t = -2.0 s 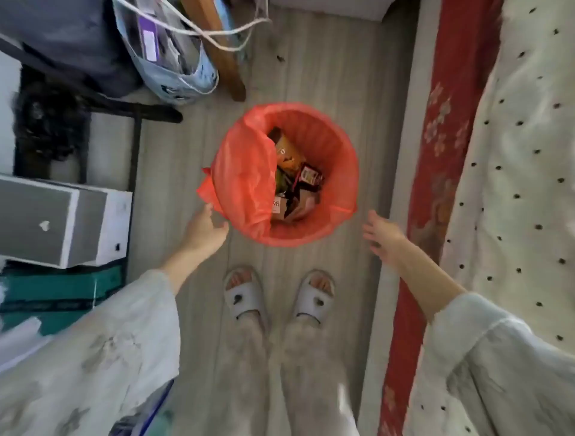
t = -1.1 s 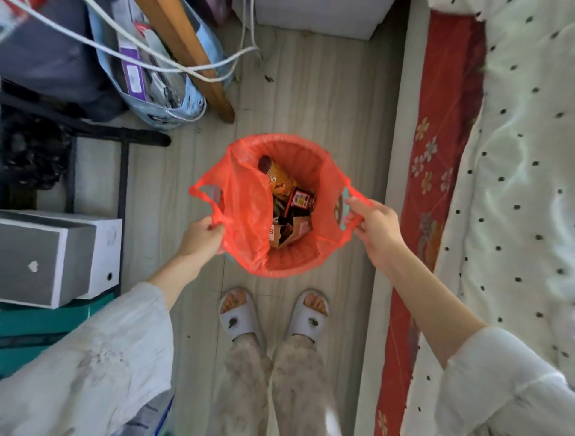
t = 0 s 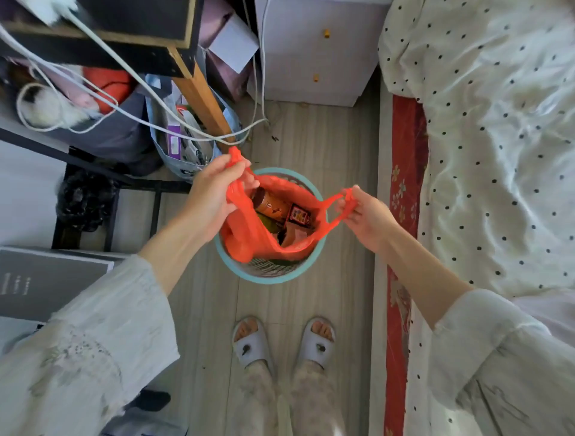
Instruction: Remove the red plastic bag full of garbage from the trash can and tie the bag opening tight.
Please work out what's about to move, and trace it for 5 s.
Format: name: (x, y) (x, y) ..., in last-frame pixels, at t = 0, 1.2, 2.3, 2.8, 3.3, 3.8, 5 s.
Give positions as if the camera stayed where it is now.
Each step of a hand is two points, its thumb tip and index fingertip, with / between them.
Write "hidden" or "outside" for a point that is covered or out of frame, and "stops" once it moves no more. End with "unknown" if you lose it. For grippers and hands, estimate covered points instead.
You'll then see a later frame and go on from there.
red plastic garbage bag with snack packaging: (274, 218) (336, 298) outside (274, 388) (271, 381) (267, 365) (263, 377)
right hand: (351, 187)/(340, 193) (568, 164)/(472, 191) (319, 407)/(315, 430) (309, 346)/(311, 348) (294, 348)/(317, 325) (261, 345)/(280, 303) (310, 336)/(304, 351)

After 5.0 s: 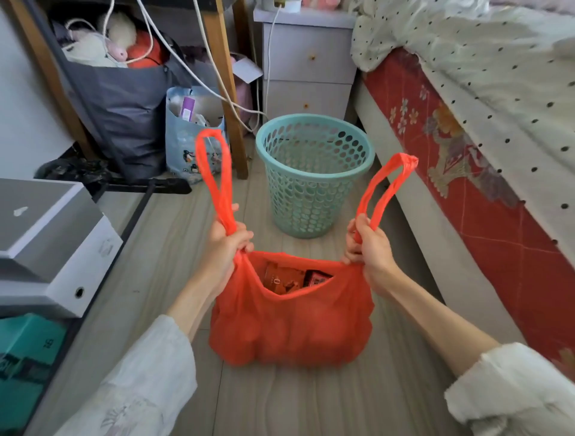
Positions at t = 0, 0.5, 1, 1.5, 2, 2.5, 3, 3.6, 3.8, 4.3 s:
red plastic garbage bag with snack packaging: (291, 308) (302, 307) (304, 317) (300, 325) (298, 326) (302, 328) (300, 323) (303, 314) stops
left hand: (251, 230)/(241, 209) (254, 232)/(268, 236) (262, 246)/(265, 261) (263, 253)/(279, 267) (294, 275)/(290, 296) (289, 272)/(290, 283) (291, 266)/(310, 285) (268, 242)/(258, 210) (284, 258)/(284, 230) (259, 217)/(269, 226)
right hand: (355, 214)/(352, 231) (353, 228)/(342, 234) (360, 235)/(347, 247) (331, 263)/(323, 266) (312, 257)/(316, 278) (314, 282)/(319, 290) (327, 262)/(331, 254) (321, 258)/(325, 254) (319, 259)/(323, 254) (335, 237)/(315, 246)

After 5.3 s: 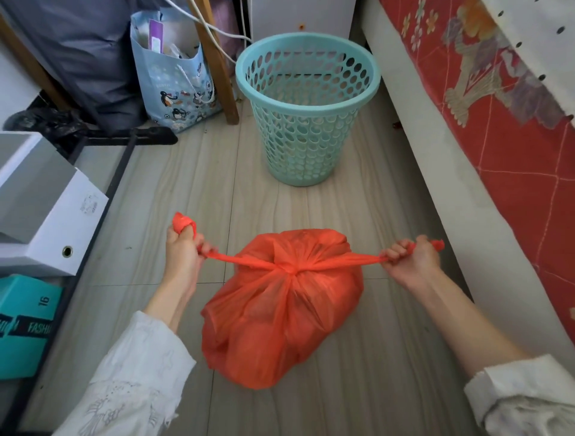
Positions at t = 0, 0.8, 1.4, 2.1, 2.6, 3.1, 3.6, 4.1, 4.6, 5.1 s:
red plastic garbage bag with snack packaging: (282, 300) (280, 311) (287, 320) (273, 316) (283, 310) (280, 307) (288, 314) (291, 320) (286, 318) (290, 329)
left hand: (191, 227)/(200, 224) (225, 232)/(240, 248) (241, 237)/(253, 253) (237, 215)/(241, 209) (280, 273)/(267, 267) (287, 256)/(290, 289) (306, 285)/(308, 274) (301, 278)/(300, 280) (301, 281)/(301, 279) (302, 290)/(294, 287)
right hand: (420, 233)/(406, 244) (326, 220)/(319, 241) (336, 254)/(341, 258) (256, 268)/(260, 280) (284, 240)/(287, 269) (301, 251)/(299, 264) (307, 263)/(308, 278) (305, 273)/(310, 269) (310, 279)/(304, 267) (308, 281)/(306, 269)

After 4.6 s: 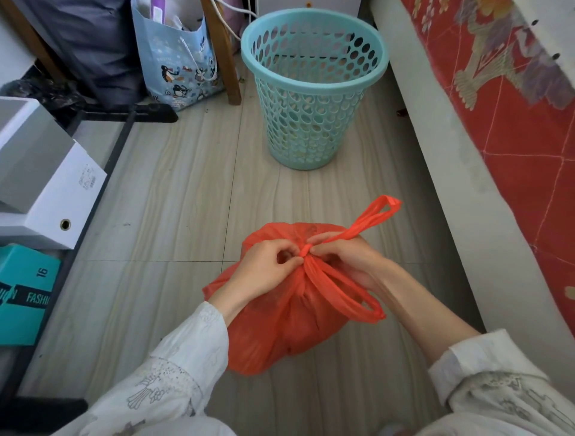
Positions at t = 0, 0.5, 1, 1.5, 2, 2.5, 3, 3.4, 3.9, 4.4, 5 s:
red plastic garbage bag with snack packaging: (286, 295) (290, 305) (290, 304) (302, 302) (335, 290) (283, 307) hidden hidden hidden hidden hidden
left hand: (302, 259)/(301, 258) (302, 268)/(295, 265) (299, 256)/(302, 244) (295, 255)/(290, 261) (299, 258)/(293, 265) (259, 289)/(251, 301) unknown
right hand: (310, 257)/(305, 245) (309, 259)/(307, 248) (305, 257)/(304, 252) (322, 238)/(327, 235) (329, 218)/(337, 218) (324, 267)/(331, 262) unknown

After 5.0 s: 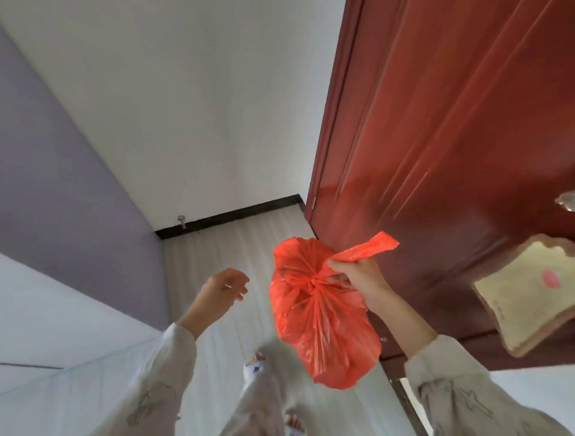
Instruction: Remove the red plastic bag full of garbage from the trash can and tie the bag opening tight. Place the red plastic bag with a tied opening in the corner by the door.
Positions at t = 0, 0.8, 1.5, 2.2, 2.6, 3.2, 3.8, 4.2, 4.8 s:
red plastic garbage bag with snack packaging: (321, 311) (284, 182) (279, 211) (282, 212) (282, 212) hidden hidden hidden hidden
left hand: (242, 281)/(249, 284) (247, 175)/(252, 172) (254, 215)/(257, 215) (242, 207)/(245, 208) (194, 207)/(199, 201) outside outside unknown
right hand: (327, 260)/(331, 261) (288, 170)/(289, 169) (280, 197)/(284, 201) (274, 190)/(273, 196) (223, 168)/(219, 172) (7, 367)/(19, 385) outside unknown

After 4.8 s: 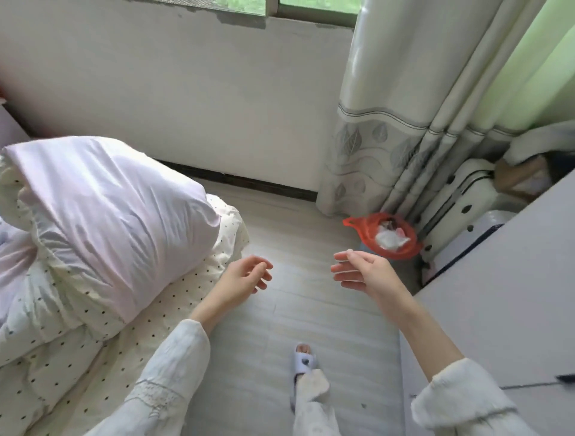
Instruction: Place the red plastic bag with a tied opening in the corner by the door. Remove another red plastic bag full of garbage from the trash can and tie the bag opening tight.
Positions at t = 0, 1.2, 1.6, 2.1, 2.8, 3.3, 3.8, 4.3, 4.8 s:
red plastic garbage bag with white paper and cardboard: hidden (38, 151) (38, 151) (38, 151) (38, 151) (38, 151) (38, 151) (15, 128) outside
left hand: (263, 263)/(273, 269) (171, 73)/(176, 69) (124, 57)/(129, 57) (52, 67)/(56, 64) outside outside (17, 164)/(13, 171) outside/(0, 131) outside
right hand: (347, 251)/(332, 259) (198, 50)/(195, 55) (138, 33)/(138, 40) (66, 44)/(67, 51) (4, 57)/(2, 59) (29, 108)/(34, 112) (47, 133)/(53, 134) (27, 118)/(30, 120) outside

